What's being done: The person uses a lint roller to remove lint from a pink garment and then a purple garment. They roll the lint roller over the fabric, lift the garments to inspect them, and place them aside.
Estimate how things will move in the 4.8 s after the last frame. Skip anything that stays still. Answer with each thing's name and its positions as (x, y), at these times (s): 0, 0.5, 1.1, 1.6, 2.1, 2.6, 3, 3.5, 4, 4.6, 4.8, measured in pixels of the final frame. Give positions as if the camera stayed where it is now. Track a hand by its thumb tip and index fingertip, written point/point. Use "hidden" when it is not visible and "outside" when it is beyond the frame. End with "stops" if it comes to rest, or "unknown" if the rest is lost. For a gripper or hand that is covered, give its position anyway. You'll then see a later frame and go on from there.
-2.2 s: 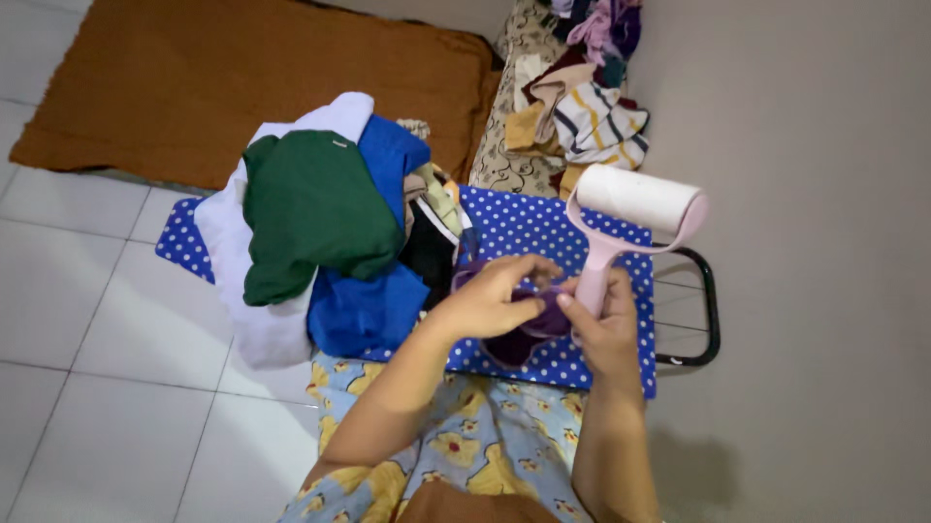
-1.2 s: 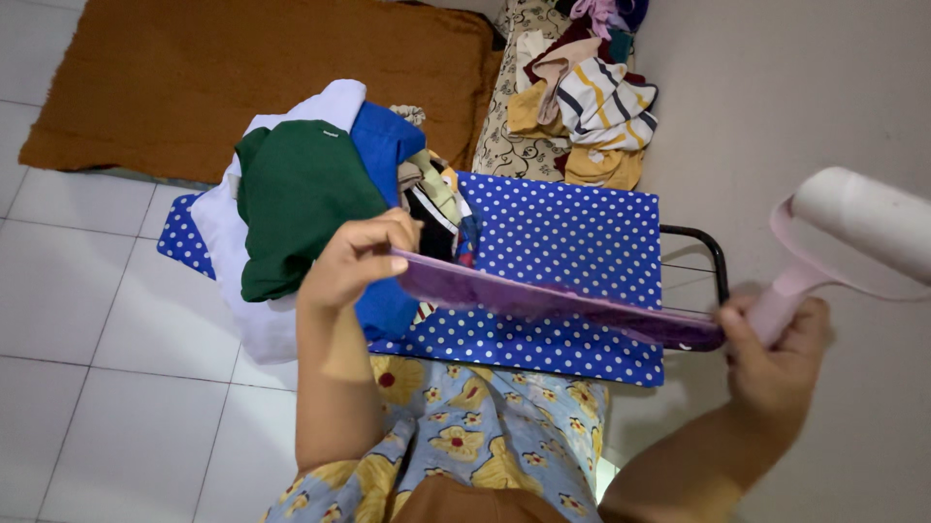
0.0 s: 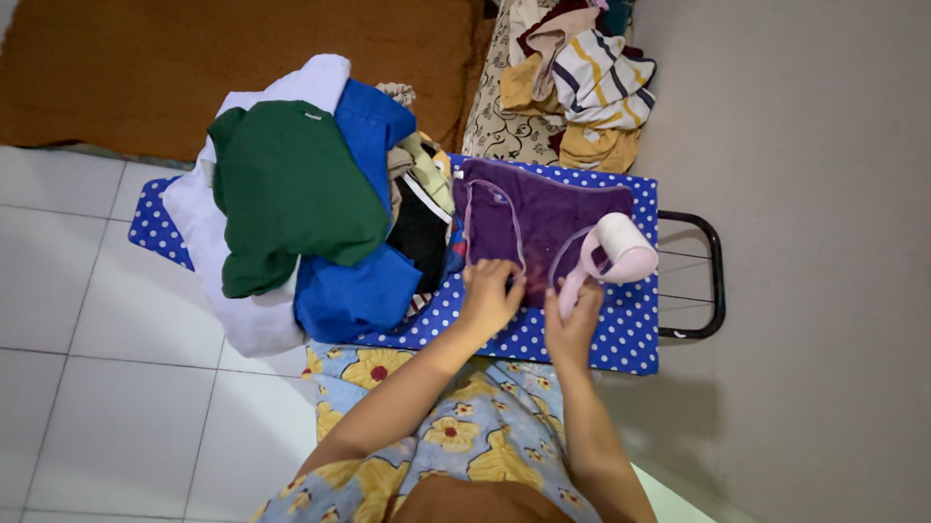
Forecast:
pink lint roller: (604, 259) (626, 281) (597, 241) (563, 239) (614, 255) (587, 242) (695, 256) (580, 299) (665, 213) (725, 277) (618, 302)
purple underwear: (541, 225) (531, 259) (525, 260) (522, 258) (528, 267) (522, 260) (542, 278) (548, 305) (551, 293) stops
left hand: (522, 281)/(518, 275) (505, 300)/(497, 305) (521, 281)/(489, 228) (529, 296)/(479, 224) (530, 301)/(481, 228) (530, 302)/(480, 227) (547, 325)/(507, 243) (558, 334)/(517, 253) (551, 324)/(526, 253) (549, 325)/(520, 250) (551, 330)/(507, 250)
right hand: (550, 292)/(570, 283) (563, 318)/(587, 310) (564, 275)/(572, 271) (560, 252)/(557, 257) (633, 280)/(613, 285) (592, 250)/(575, 259) (705, 269)/(680, 266) (607, 328)/(591, 338) (610, 246)/(632, 235) (666, 300)/(686, 296) (614, 339)/(608, 337)

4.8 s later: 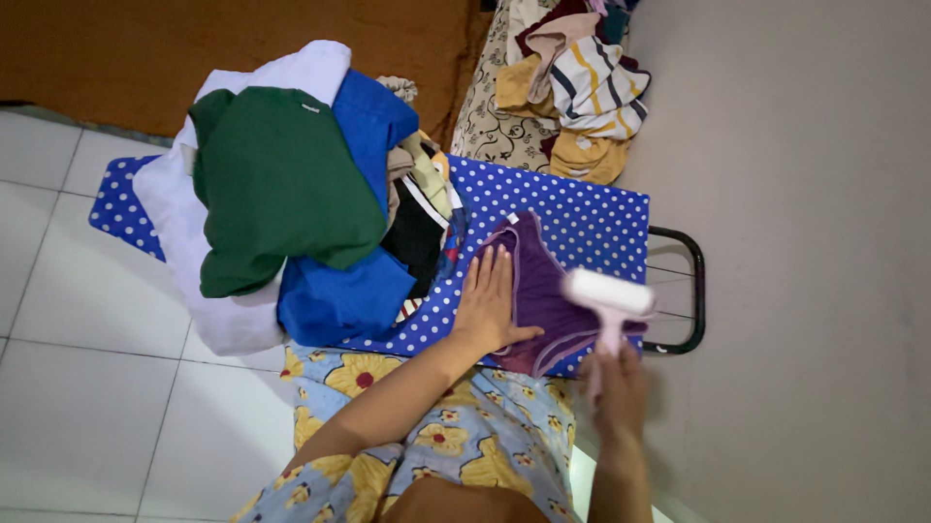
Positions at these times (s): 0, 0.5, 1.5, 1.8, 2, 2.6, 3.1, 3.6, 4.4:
pink lint roller: (608, 311) (565, 257) (557, 220) (595, 271) (555, 311) (662, 278) (697, 321) (730, 322) (589, 297)
purple underwear: (547, 299) (542, 294) (536, 293) (547, 291) (550, 280) (561, 295) (555, 286) (641, 284) (568, 257)
left hand: (540, 334)/(502, 252) (538, 332)/(494, 250) (539, 333)/(490, 253) (539, 330)/(491, 250) (541, 329)/(492, 250) (555, 369)/(541, 276) (542, 335)/(559, 311) (669, 211)/(692, 242) (511, 271)/(512, 249)
right hand: (602, 347)/(596, 344) (564, 267)/(559, 270) (565, 223)/(559, 228) (605, 285)/(596, 294) (559, 323)/(550, 327) (678, 299)/(656, 300) (708, 344)/(693, 339) (735, 350)/(719, 341) (609, 315)/(591, 310)

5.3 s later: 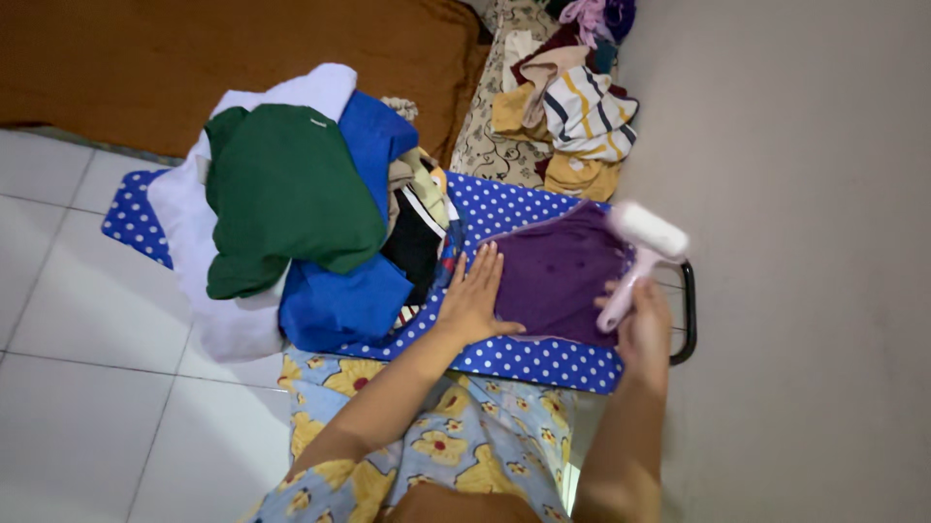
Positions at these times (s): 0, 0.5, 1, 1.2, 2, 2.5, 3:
pink lint roller: (642, 251) (554, 291) (635, 313) (553, 290) (681, 367) (756, 364) (719, 322)
left hand: (521, 333)/(496, 252) (517, 326)/(481, 245) (518, 323)/(489, 244) (515, 322)/(489, 245) (518, 321)/(491, 247) (511, 301)/(493, 247) (476, 299)/(490, 263)
right hand: (648, 280)/(632, 277) (589, 302)/(589, 305) (666, 327)/(684, 331) (577, 306)/(597, 296) (709, 397)/(726, 396) (775, 402)/(759, 412) (724, 359)/(713, 377)

